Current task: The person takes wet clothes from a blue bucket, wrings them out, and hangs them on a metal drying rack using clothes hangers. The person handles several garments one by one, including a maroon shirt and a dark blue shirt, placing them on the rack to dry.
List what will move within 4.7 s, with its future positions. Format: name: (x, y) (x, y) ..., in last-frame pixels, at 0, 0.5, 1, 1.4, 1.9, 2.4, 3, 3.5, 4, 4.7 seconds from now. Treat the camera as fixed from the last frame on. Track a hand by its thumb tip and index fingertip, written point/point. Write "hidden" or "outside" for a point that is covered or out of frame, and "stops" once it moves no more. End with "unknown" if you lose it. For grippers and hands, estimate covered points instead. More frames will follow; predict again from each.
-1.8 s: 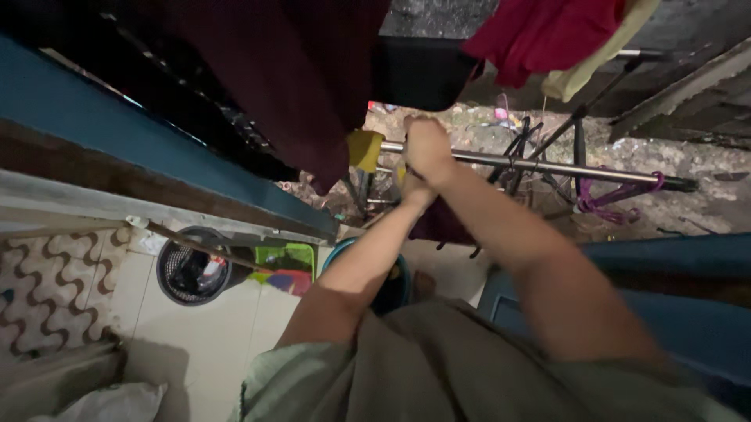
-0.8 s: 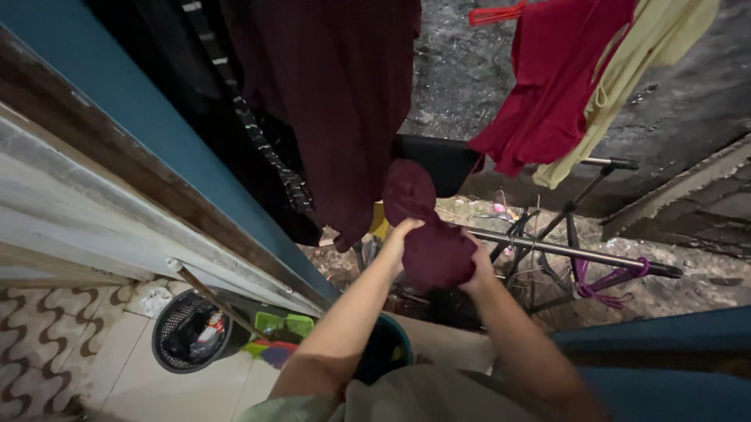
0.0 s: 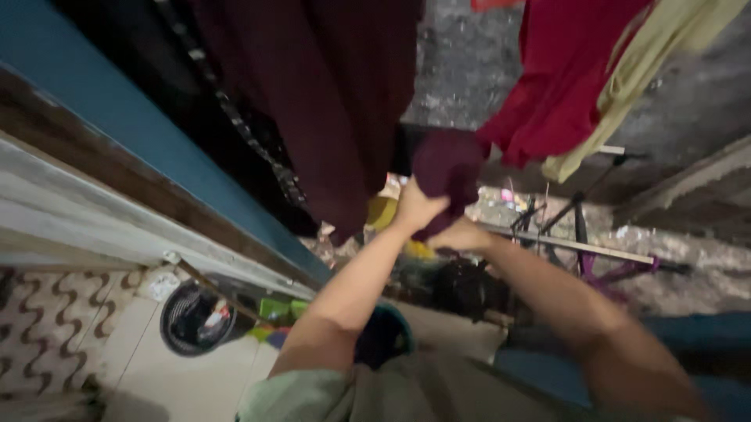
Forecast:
maroon shirt: (446, 176) (445, 189) (381, 331) (368, 363) (331, 417) outside (344, 385) (334, 411) (338, 409) (390, 343)
left hand: (448, 197)/(433, 166) (446, 210)/(415, 179) (355, 340)/(355, 316) (311, 417)/(312, 388) (295, 420)/(290, 378) (306, 407)/(311, 388) (298, 389)/(291, 360) (307, 412)/(311, 386) (265, 379)/(264, 365) (387, 308)/(392, 310)
right hand: (431, 247)/(426, 235) (410, 239)/(420, 209) (419, 319)/(428, 304) (416, 304)/(423, 286) (367, 414)/(379, 364) (351, 381)/(358, 361) (386, 340)/(380, 334) (345, 365)/(348, 350) (380, 398)/(384, 388) (501, 273)/(523, 265)

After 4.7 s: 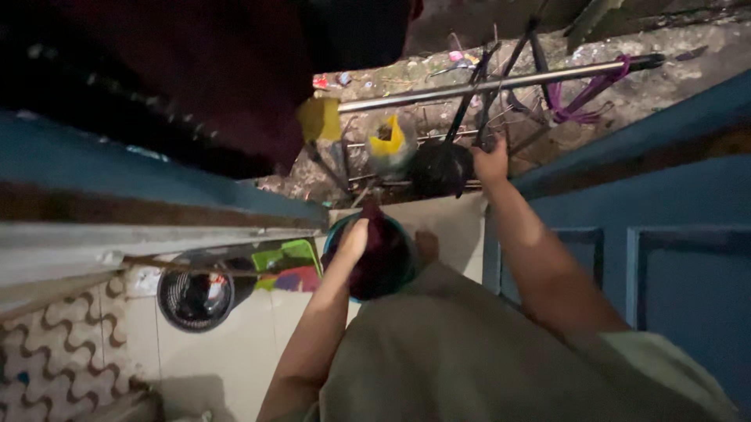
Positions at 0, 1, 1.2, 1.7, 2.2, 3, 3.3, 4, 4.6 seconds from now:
maroon shirt: (381, 246) (381, 244) (365, 264) (328, 323) (294, 365) (303, 326) (293, 328) (302, 328) (289, 318)
black clothes hanger: (485, 115) (549, 154) (488, 192) (331, 315) (304, 294) (320, 311) (269, 300) (272, 287) (273, 263)
left hand: (368, 214)/(373, 215) (357, 217)/(354, 208) (330, 231)/(330, 226) (293, 299)/(288, 288) (285, 342)/(273, 325) (287, 333)/(256, 329) (222, 328)/(188, 337) (221, 315)/(193, 320) (176, 263)/(181, 279)
right hand: (471, 144)/(492, 129) (538, 178)/(547, 176) (486, 201)/(493, 194) (364, 314)/(364, 301) (340, 297)/(348, 287) (331, 322)/(338, 309) (377, 305)/(382, 286) (377, 282)/(379, 277) (354, 298)/(339, 276)

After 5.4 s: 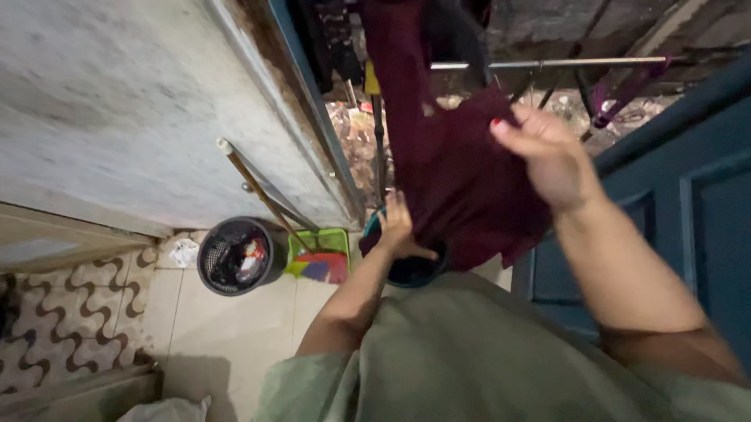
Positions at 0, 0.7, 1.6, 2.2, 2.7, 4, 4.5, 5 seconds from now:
maroon shirt: (458, 170) (480, 178) outside outside outside hidden outside outside
black clothes hanger: (464, 41) (536, 39) hidden hidden hidden hidden hidden hidden
left hand: (435, 253)/(392, 188) (401, 178)/(400, 170) unknown
right hand: (495, 125)/(473, 118) (567, 144)/(550, 132) unknown

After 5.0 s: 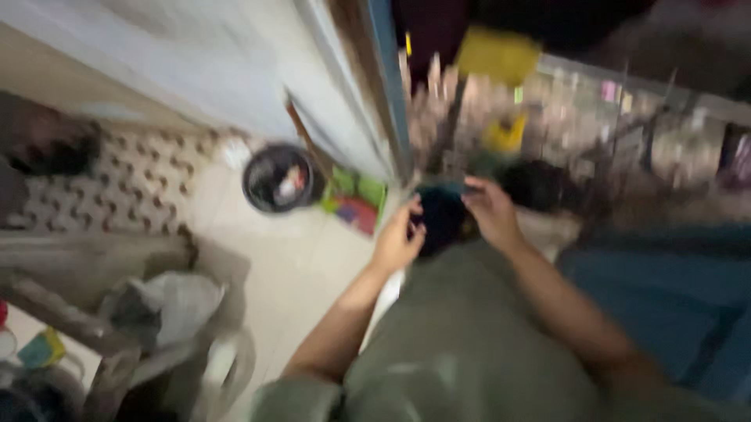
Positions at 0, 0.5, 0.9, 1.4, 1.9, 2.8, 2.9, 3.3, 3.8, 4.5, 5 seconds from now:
dark blue shirt: (439, 219) (439, 219) (439, 219) (431, 229) (445, 247) (466, 258) (479, 254) (496, 254) (534, 234) (476, 233) (483, 226)
left hand: (421, 228)/(416, 198) (410, 271)/(413, 266) (414, 256)/(413, 251) (410, 255)/(419, 260) (394, 260)/(397, 264) (467, 223)/(472, 204) (482, 235)/(486, 196) (445, 219)/(445, 198) (442, 241)/(454, 206) (403, 167)/(414, 163) (456, 268)/(456, 217)
right hand: (468, 200)/(467, 181) (450, 282)/(452, 275) (424, 256)/(432, 225) (433, 280)/(441, 266) (490, 273)/(492, 266) (503, 279)/(546, 228) (492, 269)/(506, 230) (566, 243)/(562, 240) (588, 198)/(577, 202) (556, 227)/(550, 205) (518, 194)/(506, 189)

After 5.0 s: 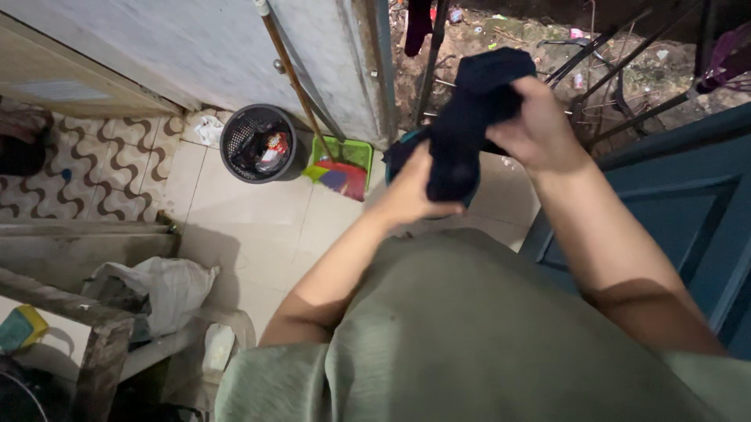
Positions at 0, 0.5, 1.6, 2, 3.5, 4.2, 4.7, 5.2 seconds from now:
dark blue shirt: (467, 123) (484, 131) (469, 142) (434, 177) (571, 46) (518, 100) (441, 148) (447, 152)
black clothes hanger: hidden hidden hidden hidden (668, 10) (698, 65) (561, 98) (493, 128)
left hand: (447, 199)/(432, 135) (374, 141)/(392, 120) (409, 172)/(411, 156) (413, 154)/(417, 138) (598, 29)/(595, 25) (521, 67)/(502, 65) (439, 109)/(433, 123) (441, 122)/(432, 119)
right hand: (504, 73)/(487, 70) (582, 86)/(594, 37) (507, 140)/(488, 119) (481, 168)/(494, 111) (659, 6)/(654, 8) (677, 99)/(675, 105) (595, 114)/(605, 113) (527, 143)/(545, 138)

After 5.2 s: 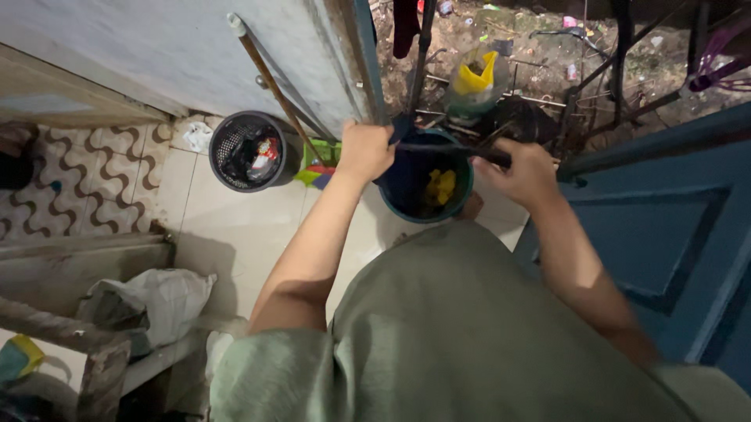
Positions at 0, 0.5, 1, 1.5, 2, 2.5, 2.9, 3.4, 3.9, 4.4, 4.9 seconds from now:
dark blue shirt: (405, 170) (405, 161) (383, 161) (401, 169) (404, 168) (424, 136) (415, 137) (437, 117) (451, 124) (480, 129) outside
black clothes hanger: (446, 148) (443, 135) (470, 134) (462, 124) (425, 122) (456, 98) (487, 74) (533, 38) (549, 76) outside hidden
left hand: (397, 142)/(389, 139) (421, 104)/(412, 107) (469, 128)/(477, 91) (433, 131)/(431, 101) (388, 144)/(381, 119) (385, 108)/(366, 95) (400, 98)/(385, 82) (357, 74)/(325, 52) (289, 45)/(294, 40) (409, 75)/(410, 63) unknown
right hand: (477, 162)/(496, 156) (451, 151)/(467, 132) (457, 152)/(476, 136) (451, 164)/(454, 146) (480, 140)/(474, 118) (494, 100)/(500, 81) (460, 122)/(468, 82) (543, 91)/(546, 89) (590, 117)/(592, 96) (564, 101)/(560, 83) outside

